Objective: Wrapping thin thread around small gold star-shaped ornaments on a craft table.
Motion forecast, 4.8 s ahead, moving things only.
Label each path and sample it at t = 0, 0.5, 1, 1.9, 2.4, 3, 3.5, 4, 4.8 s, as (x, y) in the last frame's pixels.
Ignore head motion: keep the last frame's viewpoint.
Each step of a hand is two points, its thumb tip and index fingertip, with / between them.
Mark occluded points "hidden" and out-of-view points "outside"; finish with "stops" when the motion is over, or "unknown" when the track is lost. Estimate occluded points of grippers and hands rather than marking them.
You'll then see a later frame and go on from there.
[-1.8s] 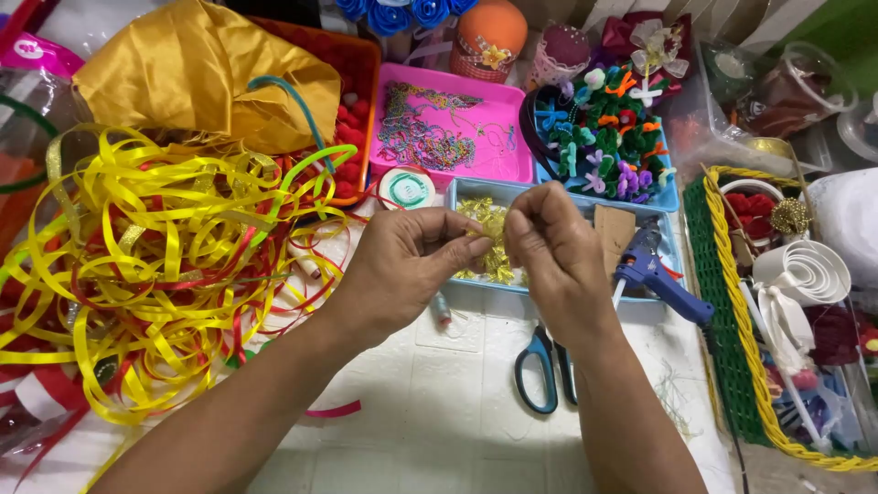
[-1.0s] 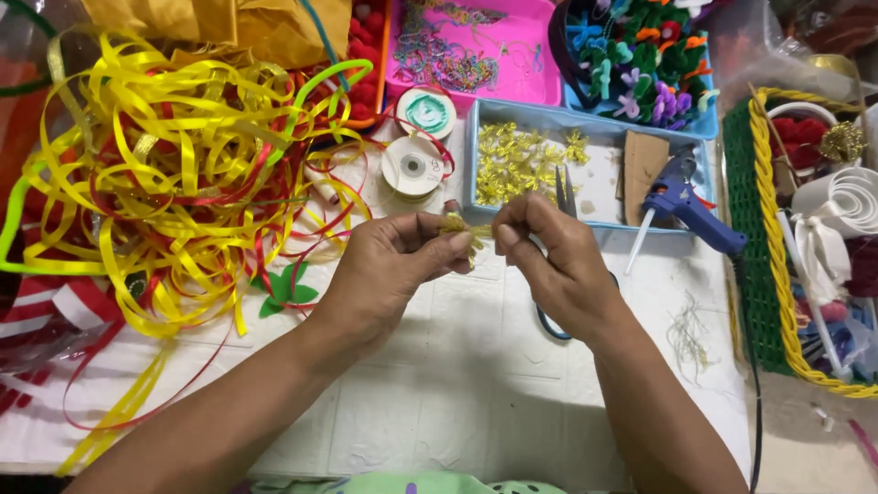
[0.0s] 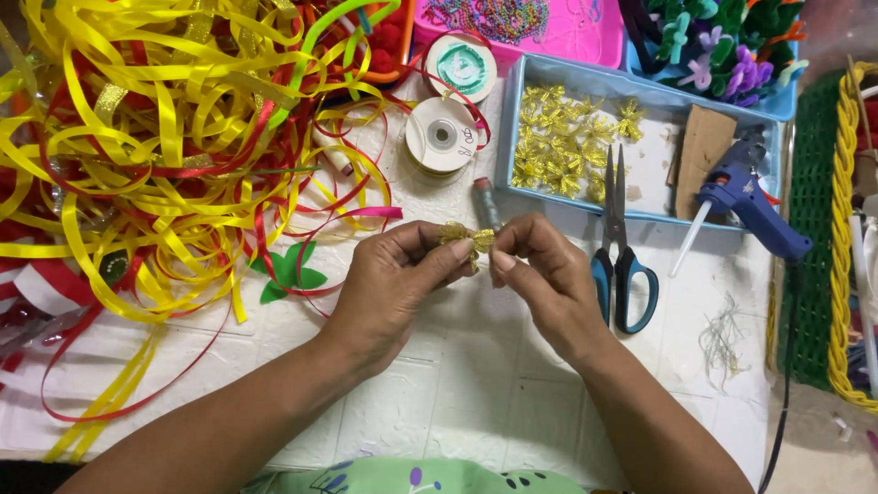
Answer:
small gold ribbon star ornament: (468, 240) (470, 249) (468, 251) (469, 249) (476, 254) (477, 260) (476, 260) (470, 249) (468, 245)
left hand: (471, 243)/(472, 243) (477, 250)/(474, 254) (478, 252)/(475, 253) (481, 258)/(477, 243) (493, 261)/(491, 242) (494, 272)/(489, 262) (489, 268)/(489, 272) (476, 245)/(477, 255) (494, 246)/(488, 243)
right hand: (503, 258)/(494, 256) (490, 259)/(490, 254) (488, 258)/(485, 258) (486, 263)/(481, 265) (497, 266)/(483, 259) (493, 280)/(482, 275) (494, 285)/(485, 282) (481, 282)/(468, 284) (478, 262)/(464, 266)

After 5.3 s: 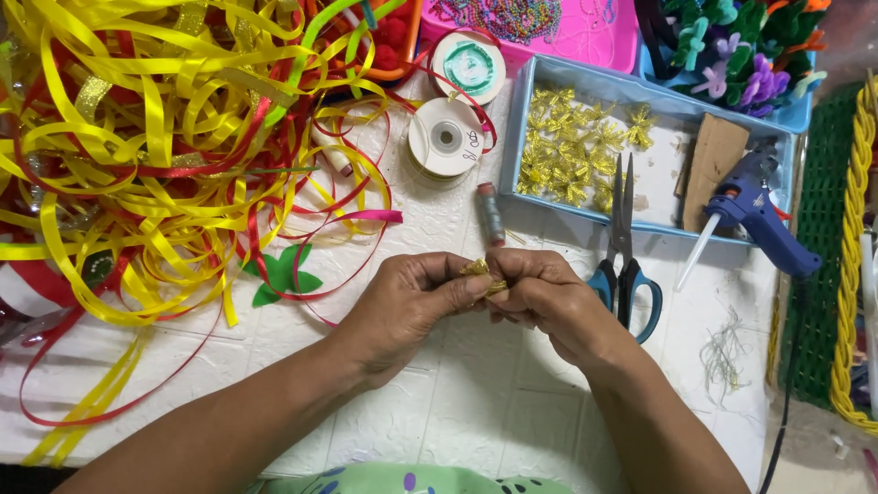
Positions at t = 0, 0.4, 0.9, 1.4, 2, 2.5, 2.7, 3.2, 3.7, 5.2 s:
small gold ribbon star ornament: (483, 276) (449, 231) (466, 245) (478, 251) (478, 247) (491, 248) (493, 250) (485, 273) (484, 269) (484, 294)
left hand: (497, 279)/(498, 283) (458, 229)/(451, 239) (468, 260)/(454, 230) (470, 273)/(460, 226) (464, 268)/(448, 225) (472, 273)/(460, 233) (472, 276)/(464, 235) (471, 287)/(463, 257) (484, 306)/(476, 255) (476, 306)/(494, 264)
right hand: (501, 295)/(499, 302) (521, 244)/(508, 242) (482, 267)/(476, 269) (505, 271)/(490, 280) (492, 267)/(481, 269) (499, 266)/(491, 276) (505, 266)/(493, 278) (507, 282)/(500, 295) (508, 284)/(496, 299) (500, 290)/(510, 309)

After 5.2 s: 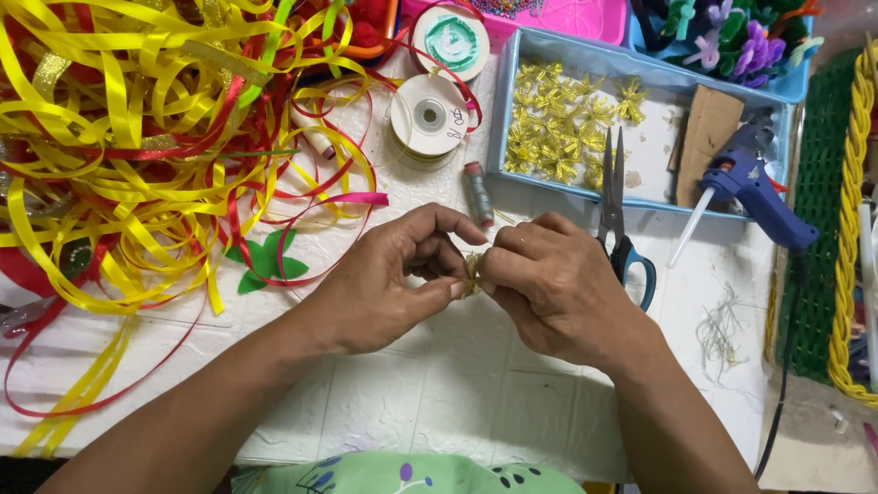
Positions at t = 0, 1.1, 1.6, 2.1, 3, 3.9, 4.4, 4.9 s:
small gold ribbon star ornament: (471, 274) (471, 237) (467, 230) (460, 234) (461, 242) (468, 238) (470, 243) (472, 255)
left hand: (463, 287)/(480, 244) (458, 261)/(454, 214) (450, 244)/(429, 222) (452, 250)/(431, 244) (455, 264)/(438, 248) (455, 259)/(441, 248) (456, 261)/(449, 256) (462, 273)/(452, 261)
right hand: (487, 269)/(497, 288) (482, 256)/(494, 259) (500, 242)/(497, 253) (484, 246)/(477, 249) (485, 260)/(485, 270) (480, 259)/(485, 266) (489, 257)/(492, 267) (488, 264)/(487, 279)

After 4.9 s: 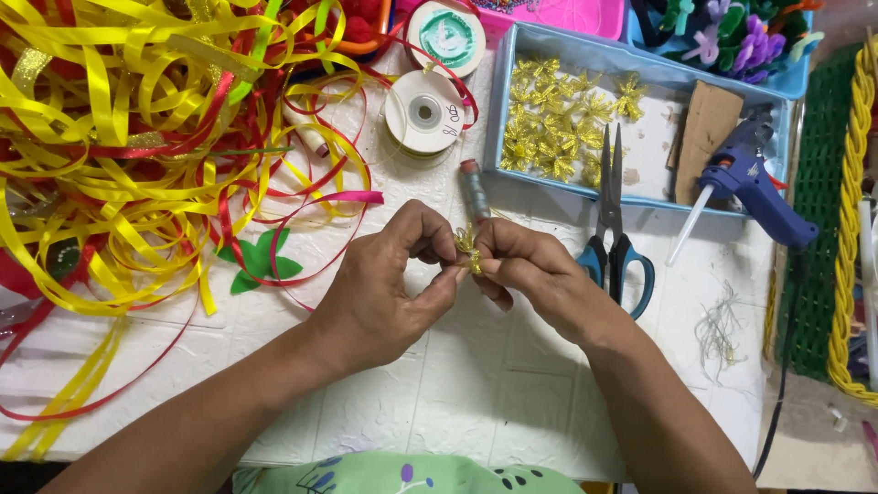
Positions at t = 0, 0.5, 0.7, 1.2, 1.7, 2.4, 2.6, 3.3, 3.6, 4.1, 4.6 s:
small gold ribbon star ornament: (468, 252) (473, 255) (477, 258) (475, 257) (470, 252) (456, 246) (457, 247) (463, 259) (460, 249) (465, 266) (472, 282)
left hand: (457, 271)/(447, 258) (450, 280)/(457, 268) (453, 279)/(479, 269) (470, 274)/(472, 249) (454, 273)/(451, 258) (449, 265)/(430, 250) (450, 266)/(438, 253) (454, 275)/(439, 257) stops
right hand: (484, 262)/(483, 277) (493, 270)/(494, 283) (492, 273)/(497, 286) (479, 263)/(479, 281) (483, 268)/(487, 281) (473, 261)/(478, 267) (475, 260)/(477, 266) (488, 268)/(485, 281) (482, 263)/(488, 273) (482, 276)/(486, 288) (495, 291)/(502, 309)

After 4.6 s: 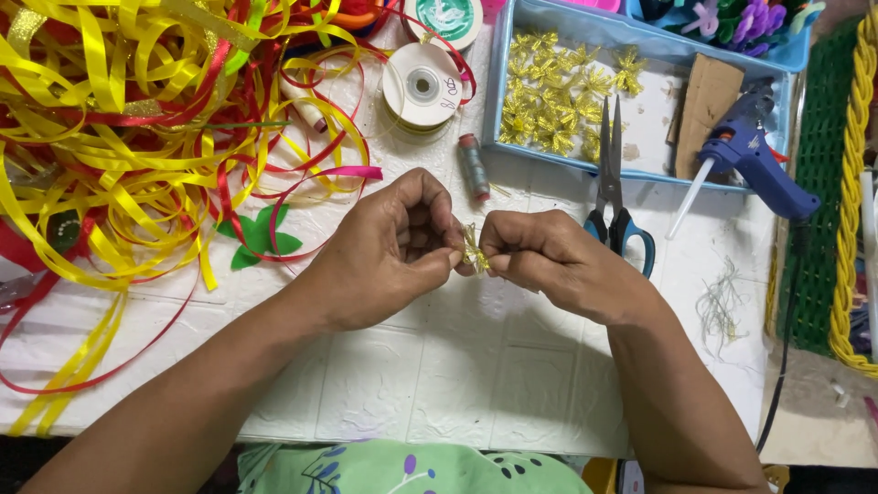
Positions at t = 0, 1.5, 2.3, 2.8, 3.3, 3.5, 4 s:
small gold ribbon star ornament: (473, 251) (485, 226) (467, 226) (468, 244) (470, 227) stops
left hand: (456, 257)/(445, 230) (461, 225)/(451, 218) (463, 224)/(464, 223) (468, 247)/(469, 238) (466, 221)/(467, 217) (460, 215)/(464, 214) (461, 213)/(466, 210)
right hand: (497, 260)/(504, 278) (486, 239)/(491, 250) (486, 224)/(482, 211) (493, 227)/(484, 235) (493, 218)/(486, 229) (494, 219)/(478, 207) (480, 219)/(473, 235)

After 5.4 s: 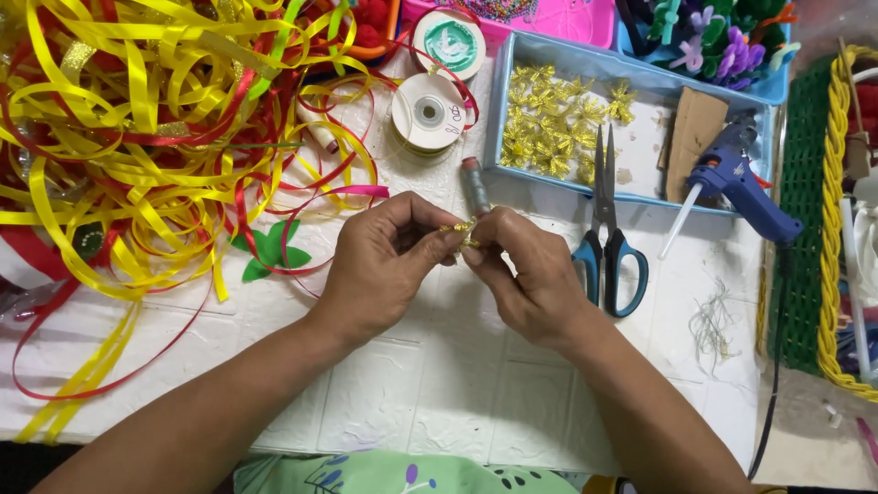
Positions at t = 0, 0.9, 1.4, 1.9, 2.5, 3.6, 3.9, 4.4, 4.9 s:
left hand: (461, 234)/(458, 226) (467, 241)/(467, 234) (464, 228)/(464, 226) (463, 228)/(463, 221) (465, 238)/(460, 226) (461, 233)/(464, 229) (459, 229)/(457, 235) (474, 258)/(460, 216) (455, 242)/(464, 216)
right hand: (471, 248)/(474, 251) (491, 230)/(485, 241) (480, 238)/(474, 242) (486, 236)/(477, 249) (495, 231)/(463, 223) (470, 245)/(470, 251) (478, 235)/(477, 243) (488, 224)/(482, 235) (482, 236)/(475, 257)

